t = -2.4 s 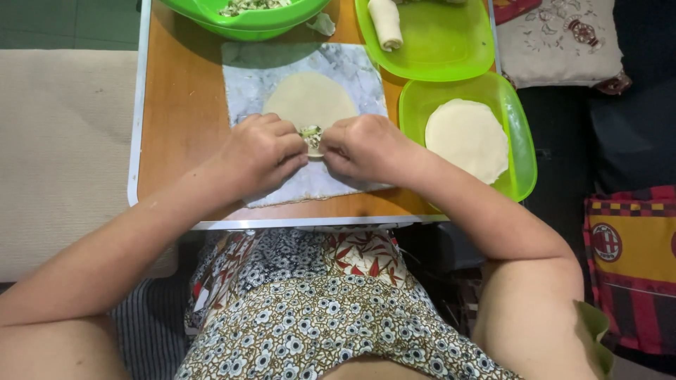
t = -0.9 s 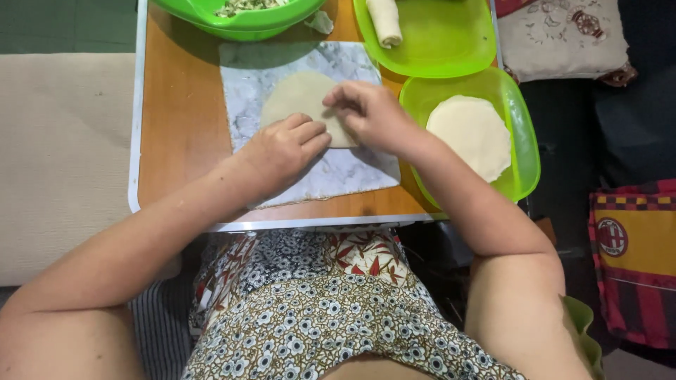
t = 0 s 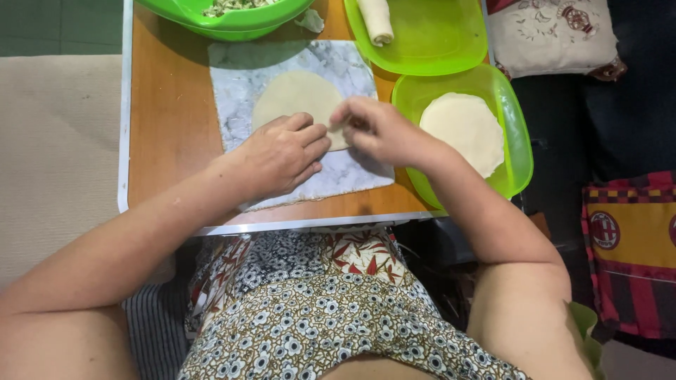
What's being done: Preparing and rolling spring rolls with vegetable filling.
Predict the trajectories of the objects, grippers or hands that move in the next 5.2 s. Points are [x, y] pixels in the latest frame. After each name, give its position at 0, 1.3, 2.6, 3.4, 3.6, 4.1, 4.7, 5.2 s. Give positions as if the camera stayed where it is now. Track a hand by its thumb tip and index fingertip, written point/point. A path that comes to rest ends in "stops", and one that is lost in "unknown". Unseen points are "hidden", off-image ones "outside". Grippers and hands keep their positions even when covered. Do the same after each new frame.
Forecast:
spring roll wrapper with vegetable filling: [301, 110] [305, 110] [310, 107] [320, 108] [323, 108] [323, 112] stops
left hand: [320, 169]/[327, 148] [329, 170]/[326, 151] [332, 101]/[340, 67] [324, 112]/[330, 72] [319, 111]/[331, 74] [318, 96]/[339, 77] [345, 91]/[357, 91] [344, 92]/[351, 85]

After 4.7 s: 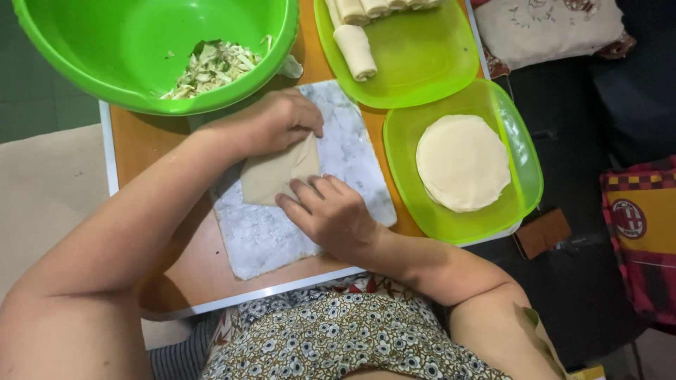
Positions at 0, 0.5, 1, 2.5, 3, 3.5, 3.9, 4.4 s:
spring roll wrapper with vegetable filling: [284, 169] [285, 165] [285, 168] [271, 175] [272, 178] [269, 184] [275, 179] [287, 174]
left hand: [308, 134]/[320, 132] [307, 135]/[313, 126] [319, 154]/[315, 100] [244, 225]/[230, 208] [250, 210]/[246, 207] [259, 208]/[252, 197] [273, 217]/[277, 200] [288, 228]/[295, 209]
right hand: [297, 213]/[284, 195] [296, 207]/[284, 193] [296, 207]/[285, 193] [276, 227]/[264, 206] [273, 232]/[260, 212] [290, 215]/[272, 178] [300, 203]/[281, 161] [299, 208]/[268, 187]

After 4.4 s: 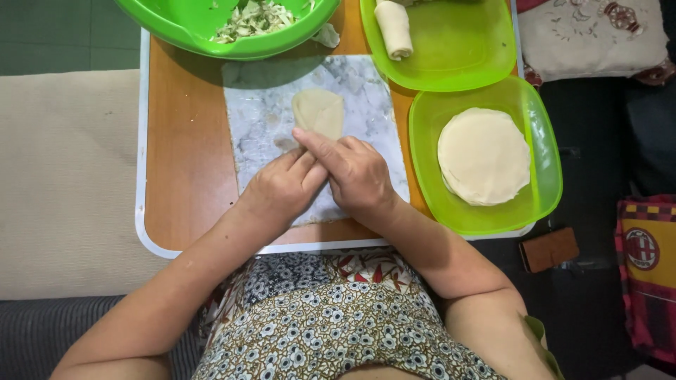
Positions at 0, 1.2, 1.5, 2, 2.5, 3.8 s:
left hand: [310, 180]/[320, 162] [316, 101]/[315, 91] [315, 94]/[308, 77] [313, 130]/[308, 124] [314, 134]/[321, 117] [301, 179]/[310, 149]
right hand: [325, 160]/[301, 129] [329, 166]/[309, 145] [326, 166]/[312, 149] [331, 163]/[316, 144] [329, 162]/[319, 145] [323, 178]/[318, 149]

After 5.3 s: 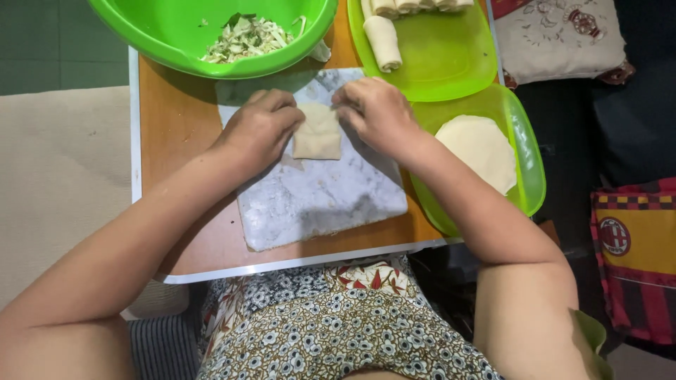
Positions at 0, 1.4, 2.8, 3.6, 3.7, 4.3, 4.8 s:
spring roll wrapper with vegetable filling: [317, 133] [321, 121] [308, 97] [318, 107] [321, 110] [318, 130] [322, 137]
left hand: [293, 126]/[299, 120] [310, 115]/[311, 112] [289, 84]/[302, 75] [297, 118]/[322, 87] [266, 101]/[324, 86] [322, 139]/[321, 105] [330, 149]/[323, 116]
right hand: [340, 110]/[339, 102] [331, 117]/[329, 106] [329, 100]/[318, 69] [333, 126]/[343, 107] [341, 125]/[347, 110] [355, 112]/[355, 97] [332, 125]/[342, 111]

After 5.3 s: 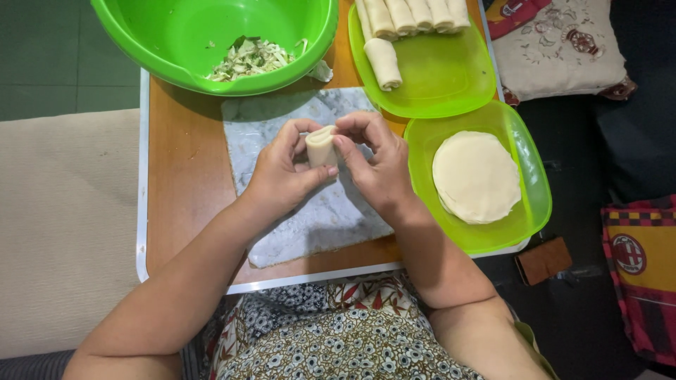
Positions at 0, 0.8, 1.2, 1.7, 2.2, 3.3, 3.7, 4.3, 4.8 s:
left hand: [335, 171]/[325, 134] [335, 168]/[336, 129] [303, 132]/[323, 122] [310, 139]/[329, 129] [325, 150]/[336, 130] [321, 145]/[324, 123] stops
right hand: [336, 140]/[343, 124] [349, 125]/[346, 116] [320, 145]/[332, 126] [337, 133]/[338, 132] [334, 133]/[342, 134] [350, 130]/[341, 123] [351, 129]/[340, 127] [336, 138]/[338, 123] [351, 127]/[341, 115]

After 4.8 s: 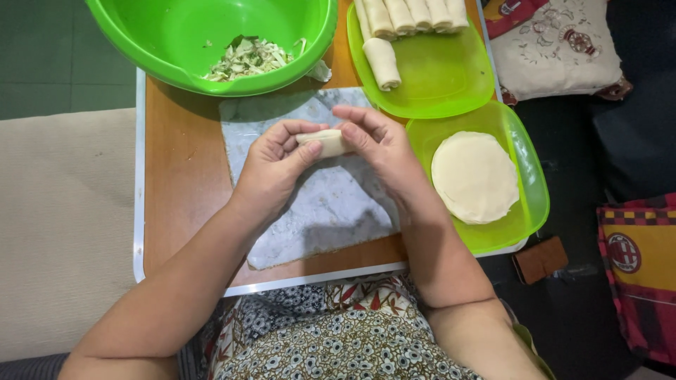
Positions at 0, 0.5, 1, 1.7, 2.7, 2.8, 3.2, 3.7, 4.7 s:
spring roll wrapper with vegetable filling: [325, 144] [327, 144] [303, 141] [302, 141] [317, 158] [318, 159] [301, 135] [333, 138] [332, 160]
left hand: [315, 145]/[317, 131] [303, 134]/[317, 128] [256, 114]/[307, 119] [290, 132]/[304, 110] [309, 149]/[304, 117] [309, 148]/[304, 117] [287, 127]/[291, 109] [301, 134]/[301, 111] [334, 182]/[341, 152]
right hand: [348, 128]/[338, 116] [342, 134]/[332, 126] [296, 168]/[300, 144] [317, 146]/[325, 95] [322, 155]/[319, 124] [321, 157]/[317, 126] [316, 164]/[326, 105] [352, 127]/[368, 85] [330, 167]/[330, 135]

